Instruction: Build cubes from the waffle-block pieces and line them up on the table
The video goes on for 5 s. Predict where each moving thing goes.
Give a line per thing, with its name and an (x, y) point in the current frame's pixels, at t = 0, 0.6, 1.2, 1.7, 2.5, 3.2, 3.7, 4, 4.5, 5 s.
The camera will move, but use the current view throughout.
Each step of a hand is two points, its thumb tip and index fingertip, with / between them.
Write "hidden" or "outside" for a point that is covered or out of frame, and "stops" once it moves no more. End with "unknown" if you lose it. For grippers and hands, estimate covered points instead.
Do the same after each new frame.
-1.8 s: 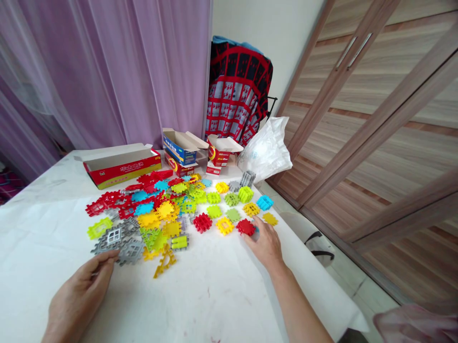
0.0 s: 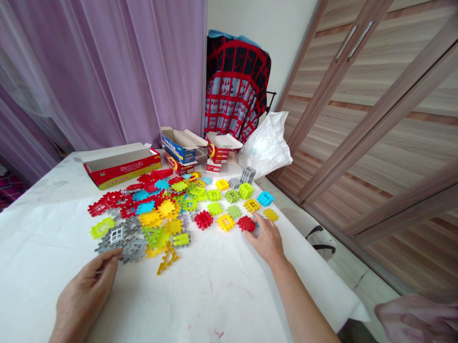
red waffle piece: hidden hidden hidden hidden hidden hidden hidden (172, 181) (200, 206) (205, 217)
right hand: (249, 229)/(251, 214) (254, 227)/(255, 214) (251, 231)/(252, 216) (250, 231)/(252, 216) (264, 222)/(262, 218) (204, 208)/(197, 209) (167, 186)/(178, 179) (170, 185)/(175, 179) (201, 215)/(205, 199) (208, 225)/(213, 211)

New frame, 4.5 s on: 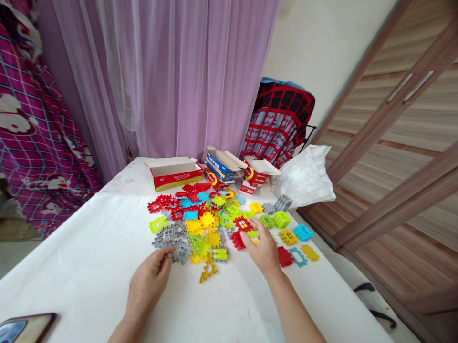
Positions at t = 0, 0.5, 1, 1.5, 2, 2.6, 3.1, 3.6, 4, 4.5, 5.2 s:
red waffle piece: (243, 224) (245, 236) stops
right hand: (243, 233)/(247, 218) (247, 245)/(253, 232) (245, 245)/(250, 232) (244, 246)/(248, 232) (244, 246)/(249, 233) (244, 248)/(249, 234) (243, 248)/(248, 234) (242, 249)/(247, 234) (243, 248)/(247, 234) (252, 252)/(254, 236) (249, 251)/(252, 235)

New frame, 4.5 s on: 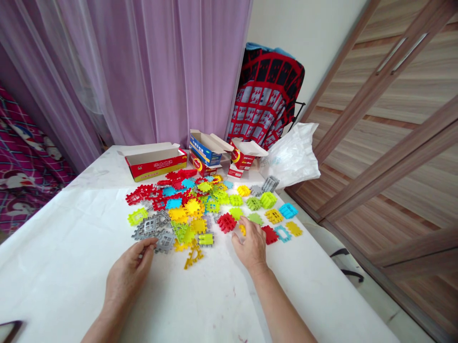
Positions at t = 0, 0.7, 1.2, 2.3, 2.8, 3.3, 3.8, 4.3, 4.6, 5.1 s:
right hand: (238, 234)/(239, 219) (235, 233)/(238, 218) (231, 234)/(237, 218) (249, 232)/(248, 218) (260, 229)/(263, 219) (249, 235)/(254, 221) stops

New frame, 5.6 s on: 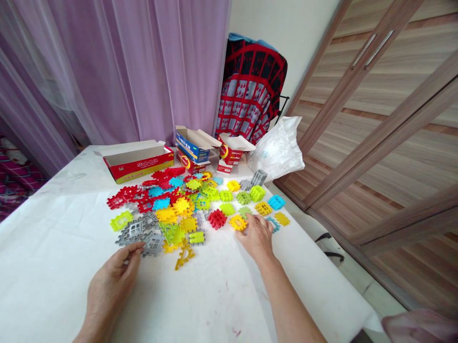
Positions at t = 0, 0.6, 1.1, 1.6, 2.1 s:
yellow waffle piece: (238, 223) (241, 219) (236, 184) stops
right hand: (242, 230)/(244, 216) (243, 227)/(247, 213) (240, 189)/(246, 180) (236, 187)/(243, 180) (236, 186)/(241, 180)

